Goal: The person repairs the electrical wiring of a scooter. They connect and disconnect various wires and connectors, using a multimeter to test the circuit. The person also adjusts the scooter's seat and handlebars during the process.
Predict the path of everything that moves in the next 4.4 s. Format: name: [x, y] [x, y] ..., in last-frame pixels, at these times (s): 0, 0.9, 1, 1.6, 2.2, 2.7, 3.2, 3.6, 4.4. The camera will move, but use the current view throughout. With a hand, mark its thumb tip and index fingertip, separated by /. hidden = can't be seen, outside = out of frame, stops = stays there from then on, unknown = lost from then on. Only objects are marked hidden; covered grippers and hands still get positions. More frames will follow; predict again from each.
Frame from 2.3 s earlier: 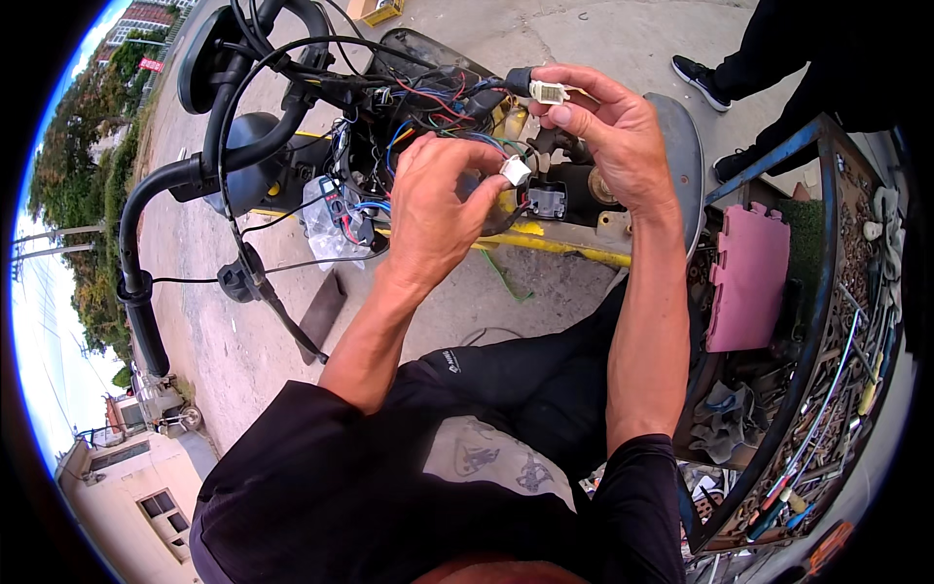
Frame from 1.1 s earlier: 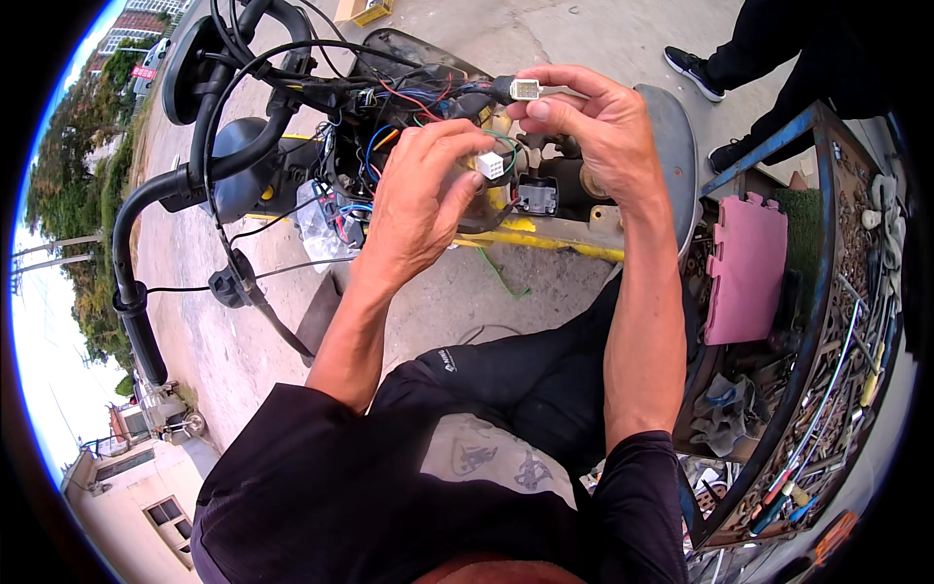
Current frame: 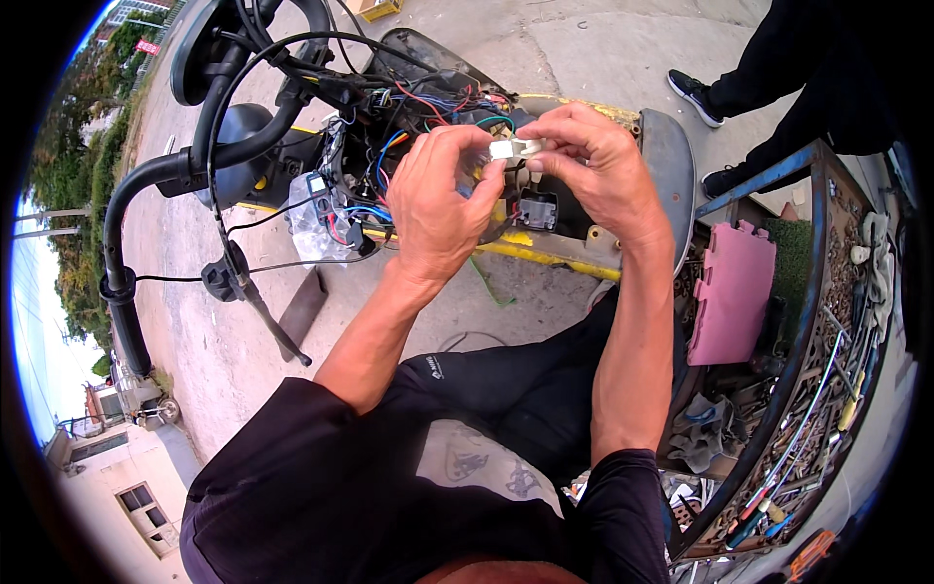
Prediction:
white socket connector with black sleeve: [527, 147] [523, 148] [520, 148] [516, 146] [517, 145] [516, 148] stops
right hand: [535, 158]/[526, 135] [525, 166]/[520, 137] [525, 167]/[520, 139] [529, 162]/[524, 137] [525, 158]/[520, 133] [526, 158]/[517, 135] [530, 164]/[518, 142] [518, 167]/[513, 143] [519, 160]/[514, 136]

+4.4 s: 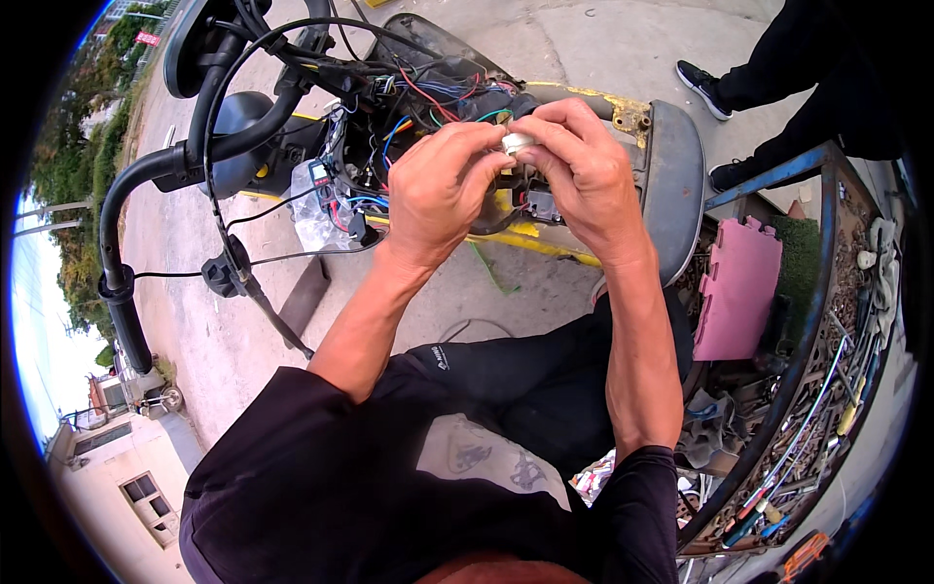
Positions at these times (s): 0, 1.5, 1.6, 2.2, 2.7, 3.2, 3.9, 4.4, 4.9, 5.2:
white plug connector with colored wires: [512, 143] [516, 128] [517, 129] [525, 127] [519, 153] [525, 127] [525, 127] [525, 127] [525, 127] hidden
white socket connector with black sleeve: [522, 142] [525, 128] [527, 129] [534, 122] [527, 146] [534, 120] [534, 120] [534, 120] [534, 120] hidden
left hand: [500, 156]/[498, 133] [520, 147]/[514, 128] [518, 147]/[514, 129] [488, 222]/[497, 195] [438, 354]/[452, 346] [362, 302]/[365, 293] [390, 189]/[394, 161] [404, 155]/[419, 173] [390, 186]/[375, 208] [384, 182]/[353, 205]
right hand: [528, 149]/[523, 124] [544, 104]/[522, 128] [543, 106]/[519, 127] [545, 103]/[541, 98] [546, 133]/[537, 93] [636, 161]/[636, 139] [634, 320]/[630, 316] [587, 312]/[591, 309] [571, 314]/[576, 310] [572, 320]/[577, 318]

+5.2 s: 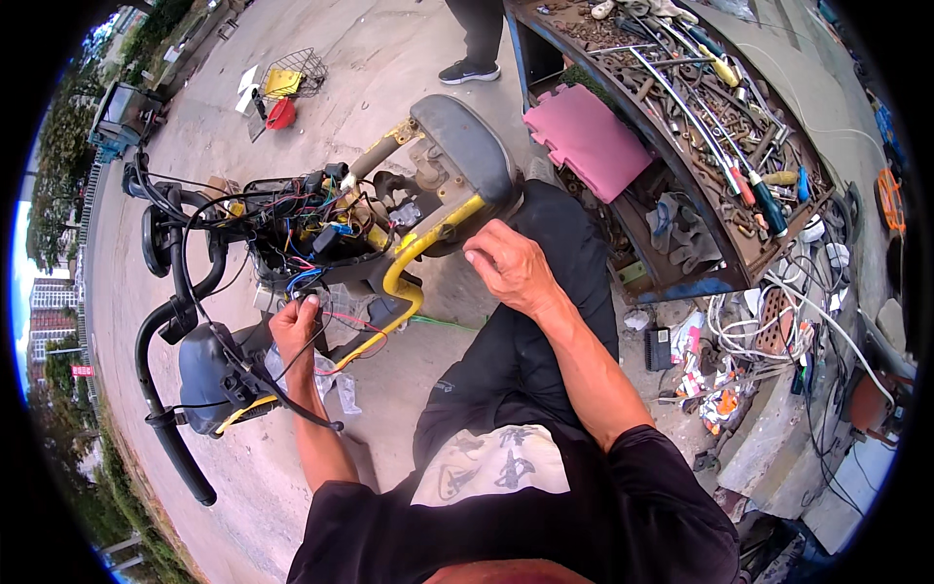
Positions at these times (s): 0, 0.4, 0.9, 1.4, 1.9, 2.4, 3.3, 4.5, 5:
left hand: [310, 295]/[305, 325] [269, 315]/[291, 323] [251, 334]/[280, 339] [256, 340]/[279, 321] [255, 339]/[281, 318] [254, 349]/[279, 332] [429, 372]/[435, 374] [549, 283]/[545, 277] [549, 273]/[543, 269]
right hand: [474, 254]/[475, 250] [471, 263]/[466, 259] [468, 272]/[470, 267] [509, 244]/[506, 219] [526, 118]/[494, 119] [529, 118]/[500, 120] [710, 223]/[725, 210] [767, 221]/[790, 243] [767, 232]/[789, 237]

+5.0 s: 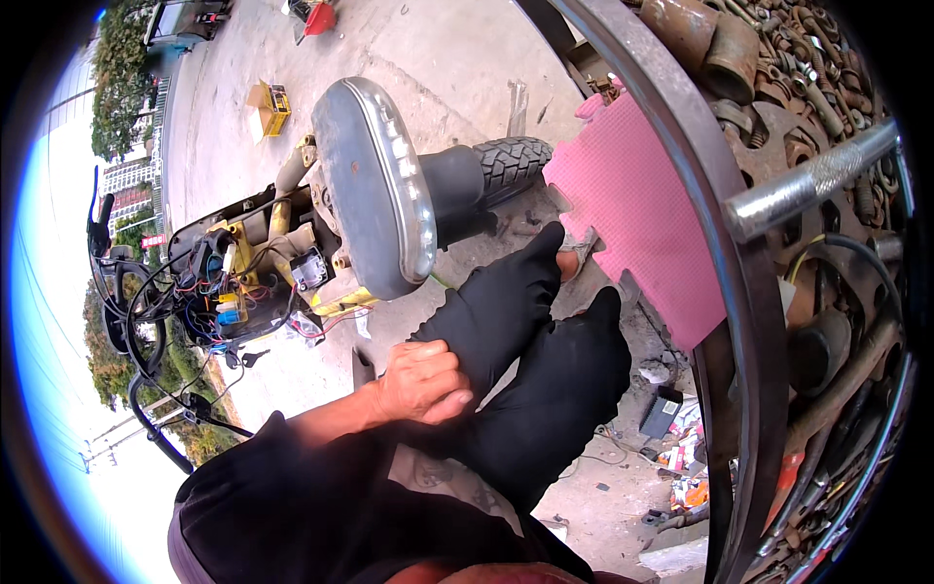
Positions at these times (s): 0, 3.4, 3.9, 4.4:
left hand: [466, 389]/[459, 382] [399, 73]/[406, 104] [419, 56]/[422, 86] [357, 369]/[348, 377]

